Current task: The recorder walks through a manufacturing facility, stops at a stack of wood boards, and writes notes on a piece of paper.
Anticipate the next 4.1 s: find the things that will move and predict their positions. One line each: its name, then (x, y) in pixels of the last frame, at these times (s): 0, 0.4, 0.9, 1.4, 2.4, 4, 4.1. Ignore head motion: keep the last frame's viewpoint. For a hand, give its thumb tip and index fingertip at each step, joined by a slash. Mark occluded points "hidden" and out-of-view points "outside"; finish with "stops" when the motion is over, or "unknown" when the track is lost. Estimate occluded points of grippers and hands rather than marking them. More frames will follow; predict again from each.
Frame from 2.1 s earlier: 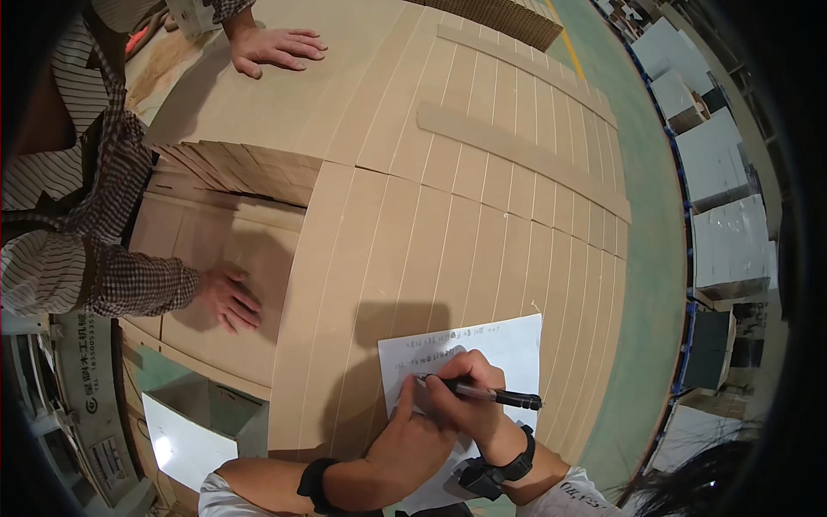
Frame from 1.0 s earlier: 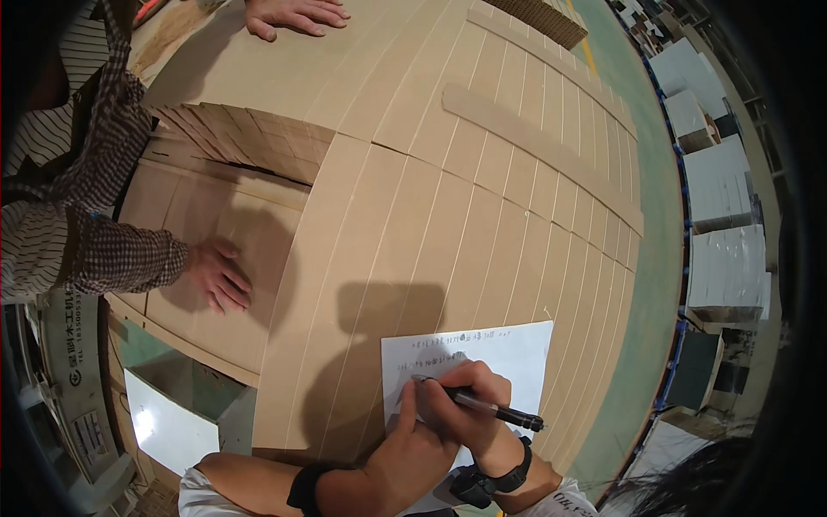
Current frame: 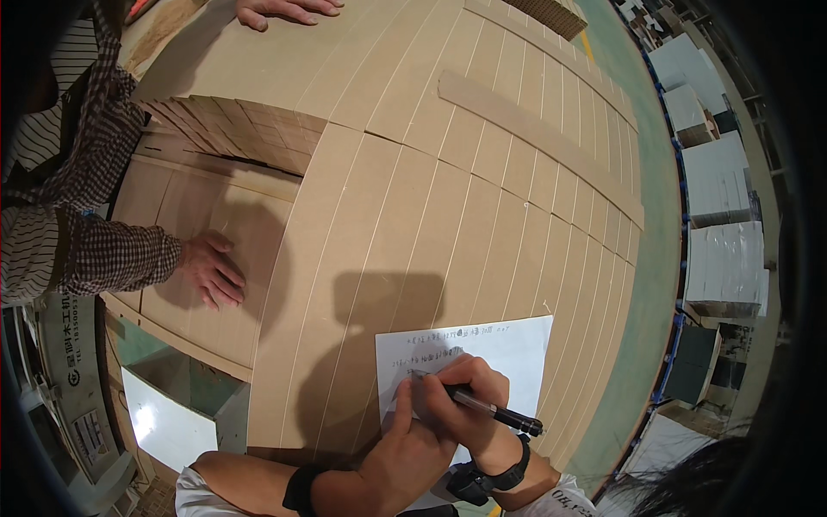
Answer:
black and clear pen: (478, 405) (485, 402) (483, 405) (486, 404) (489, 403) (508, 380) (508, 380)
left hand: (428, 439)/(427, 423) (427, 441)/(426, 427) (432, 441)/(427, 431) (432, 444)/(429, 429) (432, 440)/(429, 426) (443, 451)/(431, 443) (441, 448)/(430, 441)
right hand: (423, 381)/(442, 383) (426, 383)/(445, 384) (428, 381)/(446, 381) (431, 381)/(447, 382) (435, 379)/(452, 382) (456, 374)/(469, 366) (454, 374)/(468, 366)

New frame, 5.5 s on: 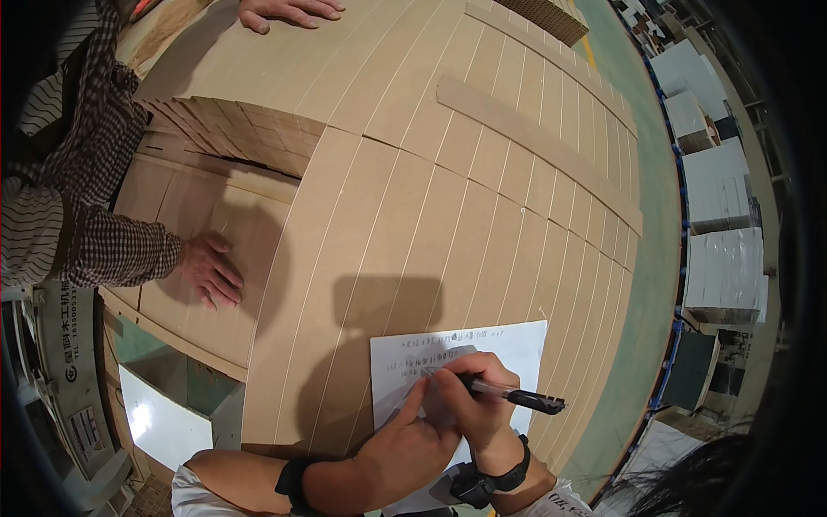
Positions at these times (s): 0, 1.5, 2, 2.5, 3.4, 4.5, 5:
black and clear pen: (495, 390) (497, 397) (497, 397) (495, 397) (480, 398) (488, 374) (498, 401)
left hand: (433, 443)/(426, 441) (434, 441)/(431, 438) (434, 444)/(427, 440) (435, 441)/(432, 437) (414, 456)/(425, 425) (421, 431)/(416, 430) (432, 441)/(428, 435)
right hand: (437, 374)/(448, 369) (444, 375)/(463, 379) (441, 374)/(463, 379) (441, 375)/(462, 377) (433, 377)/(443, 381) (442, 357)/(458, 362) (443, 378)/(463, 382)

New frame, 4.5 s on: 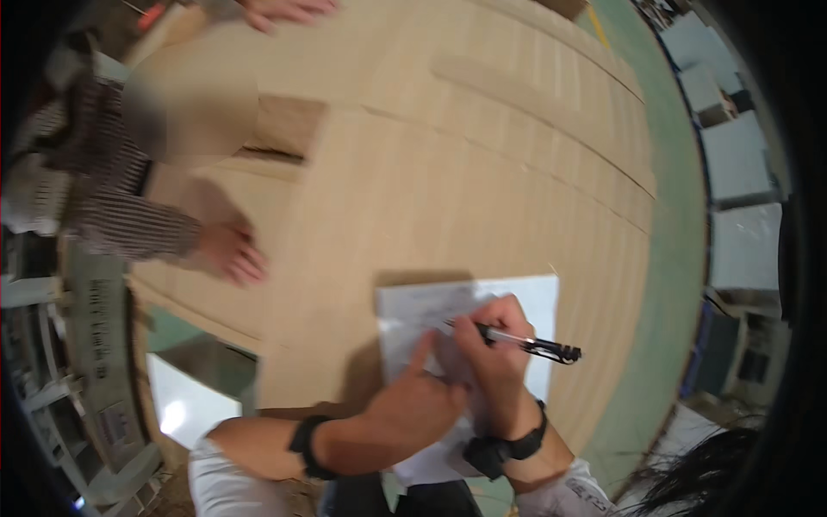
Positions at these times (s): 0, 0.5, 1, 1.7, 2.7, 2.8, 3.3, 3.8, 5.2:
black and clear pen: (513, 340) (521, 366) (515, 367) (516, 367) (518, 365) (517, 365) (527, 363) (523, 365) (551, 343)
left hand: (446, 402)/(442, 401) (455, 411)/(451, 405) (451, 413)/(452, 398) (452, 418)/(458, 396) (455, 411)/(455, 400) (452, 412)/(449, 408) (454, 410)/(451, 408) (454, 410)/(454, 405) (463, 412)/(457, 415)
right hand: (467, 321)/(483, 327) (466, 342)/(486, 345) (460, 342)/(480, 342) (461, 341)/(478, 345) (464, 340)/(481, 345) (463, 338)/(481, 344) (470, 339)/(489, 345) (469, 339)/(487, 345) (504, 327)/(521, 330)

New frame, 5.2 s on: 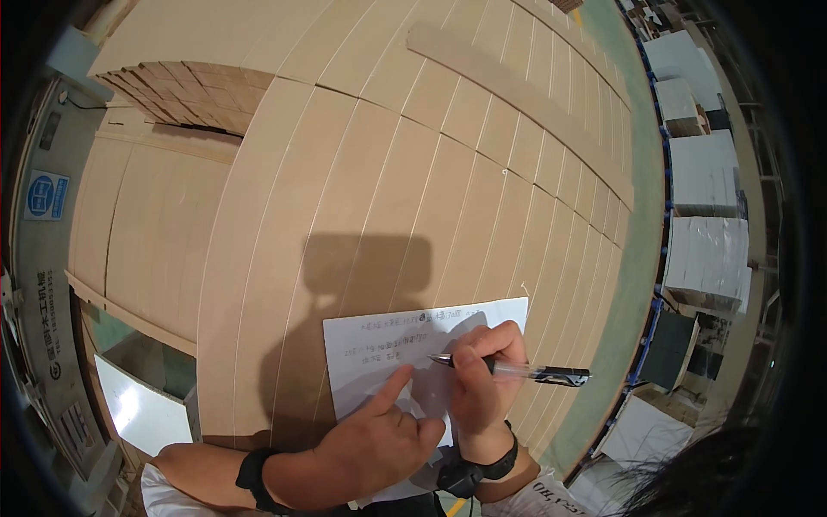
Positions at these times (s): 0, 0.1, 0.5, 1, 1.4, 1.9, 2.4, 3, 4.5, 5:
black and clear pen: (510, 370) (505, 363) (490, 385) (490, 387) (486, 388) (494, 390) (493, 391) (517, 358) (460, 398) (454, 408)
left hand: (413, 434)/(408, 438) (413, 431)/(409, 436) (418, 430)/(411, 429) (415, 426)/(410, 429) (415, 426)/(407, 430) (413, 429)/(408, 433) (413, 430)/(408, 434) (417, 430)/(407, 429) (393, 444)/(392, 435) (394, 448)/(401, 425)
right hand: (456, 351)/(476, 353) (455, 347)/(473, 346) (429, 353)/(451, 356) (428, 352)/(447, 361) (428, 357)/(447, 367) (433, 353)/(452, 364) (435, 353)/(452, 365) (466, 332)/(485, 346) (395, 374)/(416, 376) (386, 383)/(410, 383)

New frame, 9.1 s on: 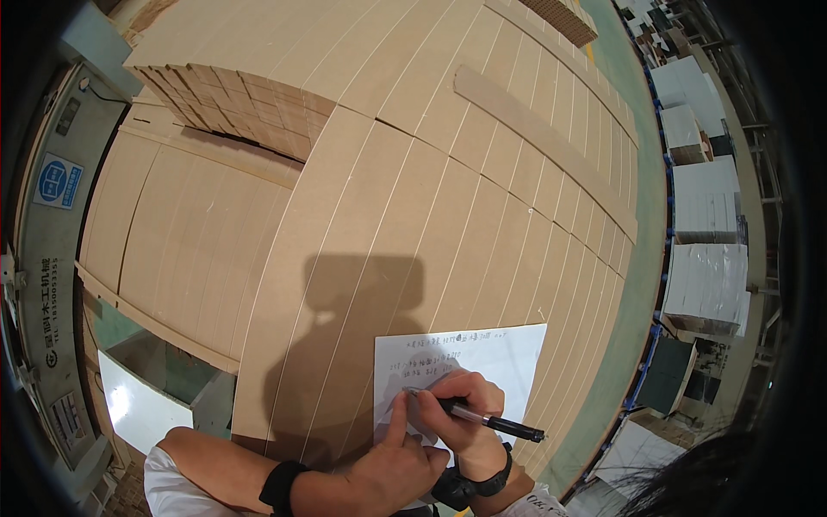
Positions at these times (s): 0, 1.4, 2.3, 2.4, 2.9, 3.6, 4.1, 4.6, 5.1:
left hand: (424, 463)/(417, 453) (419, 461)/(413, 454) (421, 461)/(416, 452) (423, 461)/(418, 451) (426, 459)/(416, 457) (429, 461)/(426, 448) (429, 457)/(420, 454) (424, 459)/(422, 445) (426, 457)/(426, 438)

